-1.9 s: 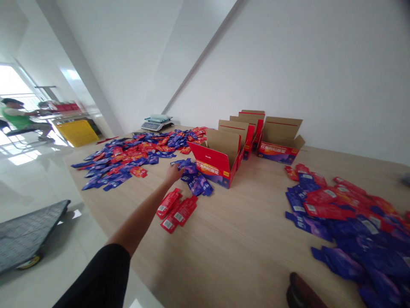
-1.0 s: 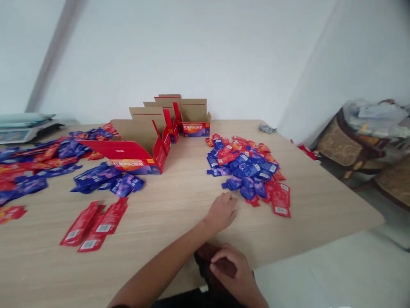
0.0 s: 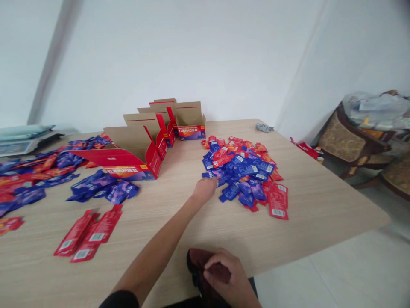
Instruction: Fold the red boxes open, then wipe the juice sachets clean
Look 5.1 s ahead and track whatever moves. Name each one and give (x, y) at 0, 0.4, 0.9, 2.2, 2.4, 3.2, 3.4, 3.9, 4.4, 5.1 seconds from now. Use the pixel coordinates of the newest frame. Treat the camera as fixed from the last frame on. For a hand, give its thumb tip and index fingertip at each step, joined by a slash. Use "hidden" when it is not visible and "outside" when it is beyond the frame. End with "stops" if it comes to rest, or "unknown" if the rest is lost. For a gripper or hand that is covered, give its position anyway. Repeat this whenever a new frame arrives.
dark red wiping cloth with black trim: (205, 269) (207, 275) (208, 285) (176, 224) (185, 203) (171, 242) (170, 256) (173, 226) (179, 214) (178, 216)
blue juice sachet: (217, 179) (190, 220) (180, 249) (179, 240) (181, 232) (177, 268) (177, 256) stops
left hand: (220, 186)/(218, 183) (180, 221)/(186, 217) (172, 269)/(176, 255) (170, 266)/(172, 270) (180, 267)/(182, 254) outside/(187, 295) outside/(186, 296) (175, 307)/(186, 293) stops
right hand: (207, 275)/(206, 271) (210, 279)/(210, 277) (214, 282)/(217, 278) (178, 221)/(178, 217) (184, 201)/(186, 198) (176, 250)/(171, 247) (175, 269)/(169, 271) (175, 239)/(170, 235) (182, 220)/(179, 218) (181, 223)/(179, 220)

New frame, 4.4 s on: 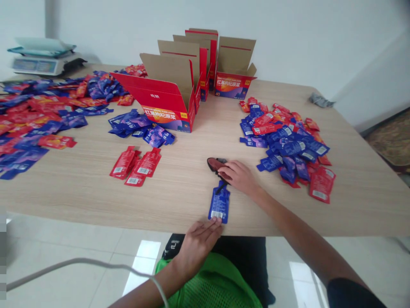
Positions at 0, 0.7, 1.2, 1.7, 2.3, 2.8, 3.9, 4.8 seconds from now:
dark red wiping cloth with black trim: (220, 169) (218, 170) (208, 208) (218, 178) (229, 162) (266, 191) (269, 192) (231, 182)
left hand: (216, 236)/(225, 229) (216, 235)/(225, 229) (216, 236)/(224, 232) (216, 235)/(224, 230) (220, 237)/(225, 228) (231, 219)/(222, 198) (218, 241)/(222, 225) (215, 236)/(224, 230)
right hand: (223, 174)/(219, 172) (221, 177)/(219, 174) (213, 214)/(210, 213) (222, 189)/(219, 184) (230, 168)/(228, 164) (267, 193)/(270, 190) (269, 190)/(271, 188) (231, 193)/(229, 188)

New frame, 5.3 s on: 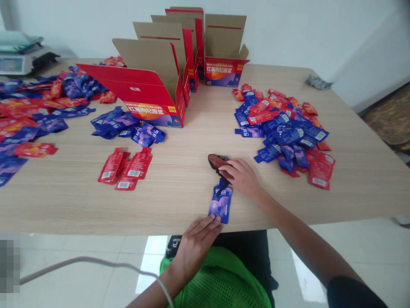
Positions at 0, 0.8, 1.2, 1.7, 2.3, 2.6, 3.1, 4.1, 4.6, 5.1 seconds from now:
dark red wiping cloth with black trim: (221, 166) (231, 165) (214, 194) (209, 213) (230, 166) (211, 213) (246, 163) (269, 199) (269, 199) (219, 199)
blue juice sachet: (220, 203) (221, 204) (219, 208) (219, 194) (220, 204) (220, 195) (220, 202) (227, 197) (231, 200) (233, 191)
left hand: (211, 234)/(224, 229) (213, 236)/(224, 229) (215, 237)/(225, 229) (216, 237)/(225, 230) (213, 236)/(224, 229) (215, 236)/(223, 234) (224, 229)/(224, 209) (235, 191)/(233, 192) (220, 234)/(226, 219) (217, 234)/(226, 225)
right hand: (224, 174)/(221, 170) (228, 174)/(226, 168) (219, 202)/(214, 199) (219, 215)/(213, 212) (229, 175)/(226, 168) (219, 221)/(212, 218) (246, 168)/(245, 161) (269, 203)/(270, 198) (272, 201)/(273, 196) (222, 204)/(219, 200)

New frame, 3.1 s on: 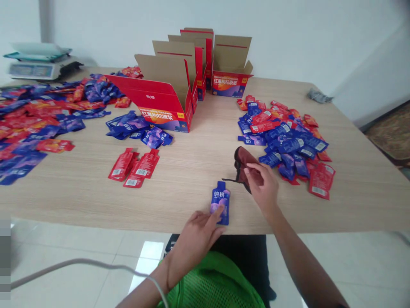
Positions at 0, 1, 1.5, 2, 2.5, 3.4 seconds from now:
dark red wiping cloth with black trim: (247, 168) (268, 203) (268, 203) (220, 200) (242, 184) (209, 212)
blue juice sachet: (220, 204) (228, 198) (231, 202) (234, 194) (228, 207) (233, 199)
left hand: (224, 229)/(225, 210) (235, 193)/(233, 195) (219, 235)/(226, 221) (216, 235)/(226, 227) (217, 239)/(227, 231) (215, 236)/(225, 235)
right hand: (246, 172)/(246, 166) (268, 207)/(269, 202) (271, 205)/(271, 201) (223, 205)/(220, 201) (238, 193)/(238, 186) (218, 216)/(211, 212)

